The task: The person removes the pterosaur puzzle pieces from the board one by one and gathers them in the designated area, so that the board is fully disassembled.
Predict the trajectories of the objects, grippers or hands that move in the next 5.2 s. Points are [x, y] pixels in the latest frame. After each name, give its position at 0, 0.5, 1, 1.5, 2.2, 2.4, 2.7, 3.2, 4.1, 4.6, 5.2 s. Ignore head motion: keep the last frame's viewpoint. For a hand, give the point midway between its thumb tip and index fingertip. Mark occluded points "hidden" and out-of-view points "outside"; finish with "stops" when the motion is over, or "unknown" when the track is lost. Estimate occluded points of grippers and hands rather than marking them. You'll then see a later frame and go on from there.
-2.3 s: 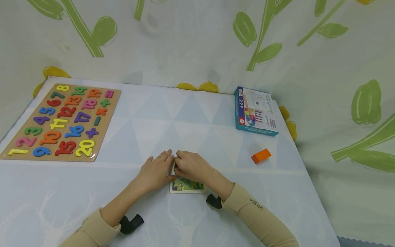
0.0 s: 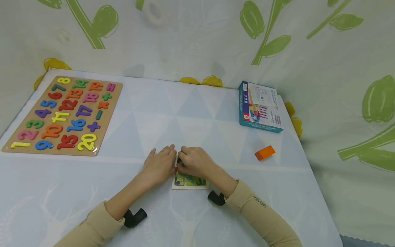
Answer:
puzzle corner piece with brown and green tree: [179, 160] [181, 157] [188, 153] [208, 154] [219, 157] [219, 157] [219, 157] [217, 158] hidden hidden hidden
puzzle edge piece with teal dinosaur head: hidden hidden hidden [191, 160] [191, 160] [191, 160] [191, 160] [191, 160] [191, 160] [191, 158] [206, 157]
right hand: [179, 163] [177, 157] [183, 153] [203, 155] [215, 159] [215, 159] [215, 159] [210, 158] [188, 163] [188, 160] [204, 159]

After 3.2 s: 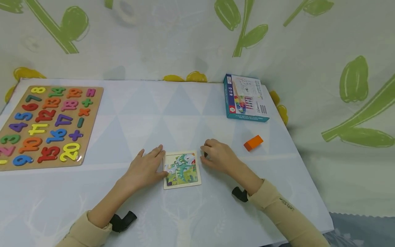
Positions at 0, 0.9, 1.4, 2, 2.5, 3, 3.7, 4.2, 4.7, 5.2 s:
puzzle edge piece with teal dinosaur head: [181, 158] [181, 158] [180, 157] [196, 154] [207, 151] [217, 152] [219, 154] stops
right hand: [199, 155] [178, 162] [178, 159] [193, 156] [206, 154] [216, 154] [219, 157] [216, 156] [194, 156] [188, 160]

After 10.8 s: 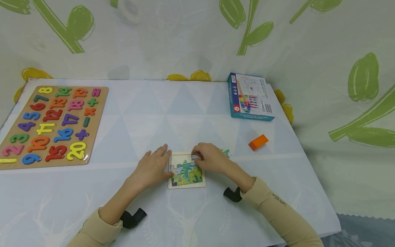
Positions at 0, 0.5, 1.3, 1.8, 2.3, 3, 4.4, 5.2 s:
pale puzzle corner piece with red spots: [196, 157] [197, 153] [200, 150] [220, 150] [235, 152] stops
right hand: [192, 159] [193, 155] [199, 156] [216, 154] [231, 155] [234, 157] [178, 171] [173, 171]

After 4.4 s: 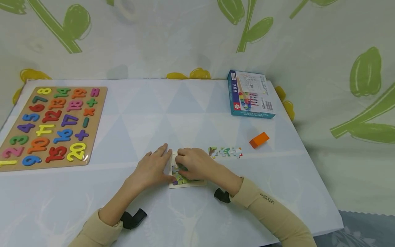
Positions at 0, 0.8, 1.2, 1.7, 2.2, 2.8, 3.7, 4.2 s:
pale blue and green puzzle edge piece: [176, 168] [176, 168] [175, 167] [175, 166] [175, 167] [177, 167] [186, 163] [209, 162]
right hand: [178, 170] [173, 170] [172, 170] [173, 169] [171, 171] [171, 171] [181, 165] [203, 165]

